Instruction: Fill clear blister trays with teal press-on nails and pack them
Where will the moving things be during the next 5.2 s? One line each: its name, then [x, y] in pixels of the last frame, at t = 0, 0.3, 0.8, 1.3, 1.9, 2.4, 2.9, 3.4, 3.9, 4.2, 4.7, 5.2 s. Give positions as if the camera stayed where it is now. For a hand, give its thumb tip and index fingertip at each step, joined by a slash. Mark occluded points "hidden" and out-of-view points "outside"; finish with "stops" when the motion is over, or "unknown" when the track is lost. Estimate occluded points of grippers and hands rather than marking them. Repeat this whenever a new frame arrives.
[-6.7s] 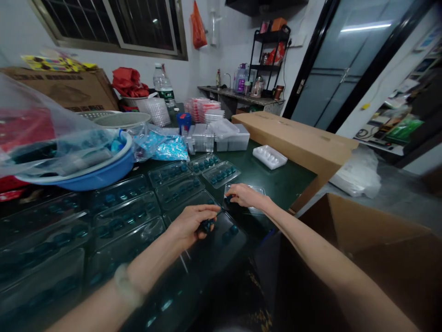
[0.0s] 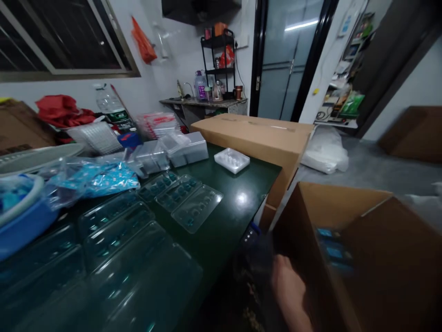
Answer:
clear blister tray: [254, 254] [283, 263] [240, 228] [235, 224] [230, 227] [198, 260] stops
right hand: [277, 261]/[274, 262] [320, 262]/[321, 269] [241, 197]/[243, 200] [223, 200]/[225, 198] [214, 199]/[218, 196] [112, 330]/[111, 308] outside outside outside outside outside outside

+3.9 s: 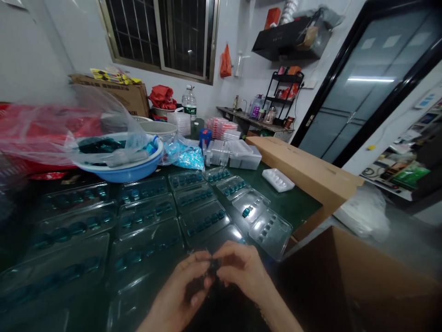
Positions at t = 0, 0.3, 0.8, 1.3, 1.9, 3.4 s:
teal press-on nail: [215, 264] [215, 259] [216, 261] [206, 275] [205, 267] [214, 272]
left hand: [209, 261]/[207, 255] [211, 261]/[209, 260] [211, 266]/[214, 258] [205, 279]/[203, 277] [206, 271]/[198, 274] [214, 273]/[214, 280]
right hand: [219, 274]/[215, 260] [217, 262]/[217, 257] [220, 262]/[222, 269] [215, 275]/[215, 281] [213, 265]/[217, 273] [216, 283]/[213, 271]

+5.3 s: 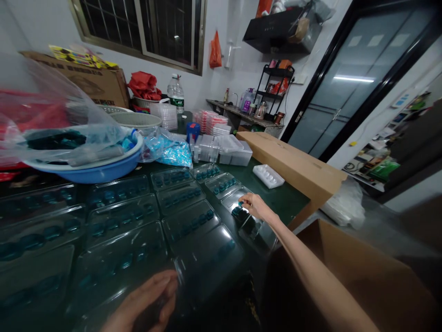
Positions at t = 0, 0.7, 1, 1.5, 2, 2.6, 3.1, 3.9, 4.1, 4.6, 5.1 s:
bunch of teal press-on nails: hidden hidden [167, 295] [178, 299] [183, 299] [181, 301] [179, 305] [174, 310] [175, 309] hidden hidden
teal press-on nail: hidden hidden hidden hidden [195, 280] [202, 265] [200, 273] [226, 250] [227, 252] [203, 276] [203, 274]
right hand: [244, 204]/[238, 203] [242, 208]/[238, 210] [237, 213]/[231, 201] [199, 283]/[189, 282] [204, 285]/[200, 282] [207, 263]/[204, 256] [205, 277]/[199, 274] [226, 251]/[221, 248] [229, 250]/[225, 245] [212, 273]/[207, 280] [210, 273]/[207, 284]

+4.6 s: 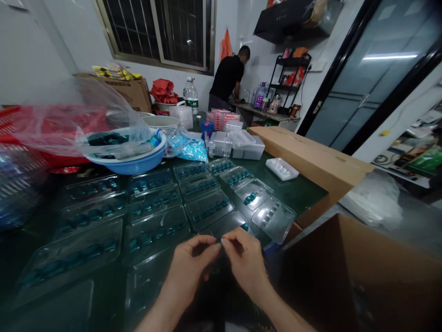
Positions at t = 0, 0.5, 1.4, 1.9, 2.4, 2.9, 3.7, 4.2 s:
bunch of teal press-on nails: hidden hidden [203, 255] [209, 258] [216, 259] [216, 258] [205, 249] [208, 241]
teal press-on nail: [220, 243] [220, 241] [212, 234] [219, 236] [232, 233] [242, 222] [258, 189] [257, 190]
left hand: [219, 243]/[216, 242] [219, 246]/[221, 241] [214, 235]/[214, 228] [220, 237]/[221, 233] [228, 237]/[228, 238] [226, 232]/[230, 236] [217, 231]/[216, 229] [214, 229]/[216, 221]
right hand: [227, 241]/[224, 246] [226, 241]/[223, 249] [254, 226]/[248, 229] [241, 219]/[233, 207] [236, 241]/[233, 225] [246, 228]/[244, 211] [259, 192]/[253, 186] [264, 182]/[260, 176]

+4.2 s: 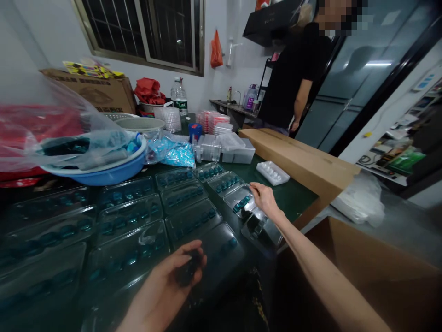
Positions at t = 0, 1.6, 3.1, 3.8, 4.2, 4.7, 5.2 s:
bunch of teal press-on nails: [186, 270] hidden hidden [183, 292] [187, 289] [187, 273] [182, 273]
teal press-on nail: hidden [198, 263] [192, 270] [202, 262] [203, 262] [259, 191] [252, 194]
right hand: [254, 190]/[250, 184] [208, 266]/[194, 257] [202, 275]/[195, 272] [210, 266]/[206, 260] [210, 269]/[204, 256] [259, 195]/[256, 190] [255, 195]/[249, 191]

